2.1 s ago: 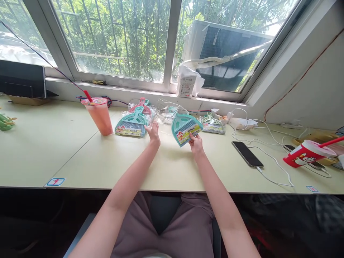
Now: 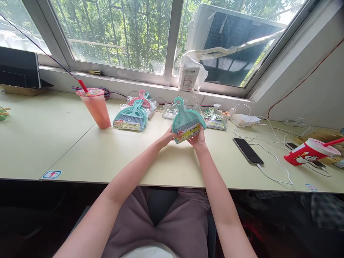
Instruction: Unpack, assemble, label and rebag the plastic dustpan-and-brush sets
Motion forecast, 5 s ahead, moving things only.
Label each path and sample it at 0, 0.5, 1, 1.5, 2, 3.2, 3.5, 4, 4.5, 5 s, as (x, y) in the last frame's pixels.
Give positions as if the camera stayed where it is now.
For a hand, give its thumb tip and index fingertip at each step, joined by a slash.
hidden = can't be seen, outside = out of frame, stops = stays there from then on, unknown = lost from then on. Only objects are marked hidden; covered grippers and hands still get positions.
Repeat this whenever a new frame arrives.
teal dustpan-and-brush set: (187, 123) (186, 121) (186, 118) (186, 120) (186, 123) (173, 122) (176, 121) (184, 124) (186, 123) (182, 122)
clear plastic bag: (187, 120) (186, 119) (186, 117) (186, 120) (186, 123) (172, 123) (175, 121) (184, 124) (186, 123) (182, 122)
left hand: (182, 136)/(181, 125) (181, 136)/(181, 124) (182, 136)/(184, 131) (181, 129)/(181, 123) (181, 133)/(182, 130) (164, 127)/(165, 124) (168, 128)/(168, 126) (177, 133)/(177, 124) (181, 139)/(175, 117) (174, 128)/(172, 126)
right hand: (199, 125)/(192, 126) (196, 123)/(191, 124) (186, 128)/(187, 125) (187, 127)/(189, 124) (186, 129)/(188, 127) (185, 133)/(187, 123) (190, 128)/(189, 127) (194, 129)/(196, 123) (195, 129)/(196, 128) (191, 129)/(193, 128)

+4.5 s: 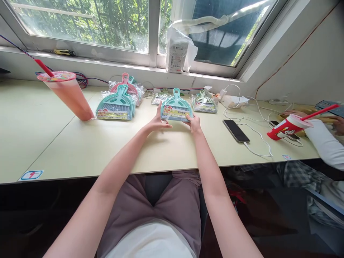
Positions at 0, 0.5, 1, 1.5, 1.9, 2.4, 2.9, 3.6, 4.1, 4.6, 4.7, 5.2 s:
teal dustpan-and-brush set: (176, 108) (171, 109) (172, 109) (178, 110) (202, 107) (202, 105) (202, 102) (201, 102) (199, 102) (201, 100) (202, 100) (204, 102)
clear plastic bag: (176, 108) (171, 109) (172, 109) (178, 110) (202, 107) (202, 105) (202, 102) (201, 102) (199, 102) (201, 100) (202, 100) (204, 102)
left hand: (172, 125)/(164, 103) (164, 115)/(161, 113) (166, 112)/(160, 108) (174, 114)/(171, 112) (195, 109)/(195, 109) (195, 106)/(193, 103) (195, 106)/(193, 102) (192, 105)/(191, 103) (192, 105)/(190, 103) (197, 103)/(188, 100) (195, 104)/(187, 101) (166, 117)/(166, 111)
right hand: (186, 115)/(187, 113) (182, 115)/(184, 113) (178, 116)/(183, 113) (188, 115)/(192, 112) (211, 112)/(215, 110) (212, 106)/(215, 104) (202, 105)/(199, 106) (211, 108)/(208, 106) (208, 107)/(203, 103) (199, 120)/(194, 121) (199, 121)/(194, 123) (208, 183)/(196, 173)

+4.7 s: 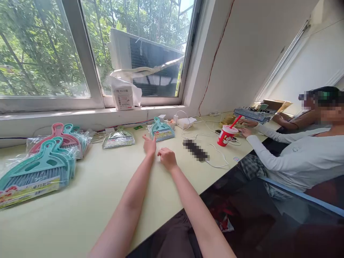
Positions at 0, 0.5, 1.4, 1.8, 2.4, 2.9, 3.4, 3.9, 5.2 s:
green dustpan: (118, 138) (118, 138) (118, 138) (118, 138) (120, 163) (119, 154) (115, 150) (119, 152) (120, 169)
green brush with grey bristles: (118, 138) (118, 138) (118, 138) (118, 138) (120, 162) (119, 155) (116, 149) (120, 151) (121, 168)
colourful label card: (118, 142) (118, 142) (118, 142) (118, 142) (122, 169) (120, 167) (120, 157) (124, 159) (128, 171)
clear plastic bag: (118, 138) (118, 138) (118, 138) (118, 138) (119, 164) (119, 157) (118, 148) (121, 149) (44, 168)
left hand: (154, 137)/(145, 136) (123, 164)/(122, 157) (105, 160)/(109, 160) (103, 159)/(108, 159) (98, 154)/(94, 151) (114, 162)/(112, 157) (107, 161)/(108, 155) (109, 166)/(115, 155) (87, 156)/(91, 148)
right hand: (163, 154)/(158, 157) outside (128, 177)/(119, 175) (132, 142)/(137, 141) (134, 156)/(135, 152) (129, 159)/(127, 157) (130, 155)/(131, 157) (129, 156)/(132, 151) (127, 161)/(128, 158)

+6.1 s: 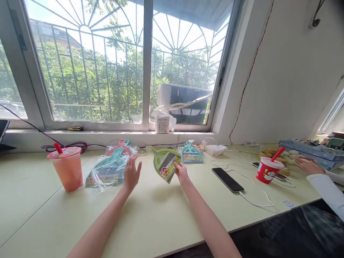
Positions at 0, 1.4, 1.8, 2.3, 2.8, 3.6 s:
green dustpan: (166, 163) (161, 170) (153, 166) (157, 179) (158, 181) (161, 183)
green brush with grey bristles: (167, 161) (164, 167) (178, 173) (189, 182) (187, 185) (162, 181)
colourful label card: (170, 168) (191, 180) stops
left hand: (142, 161)/(140, 158) (159, 177)/(160, 170) (141, 162)/(144, 165) (147, 170)/(148, 168) (149, 175)/(151, 171) (158, 178)/(159, 170)
right hand: (173, 162)/(174, 162) (161, 170)/(161, 167) (173, 160)/(173, 164) (185, 172)/(185, 172) (189, 174)/(189, 174) (169, 169)/(168, 170)

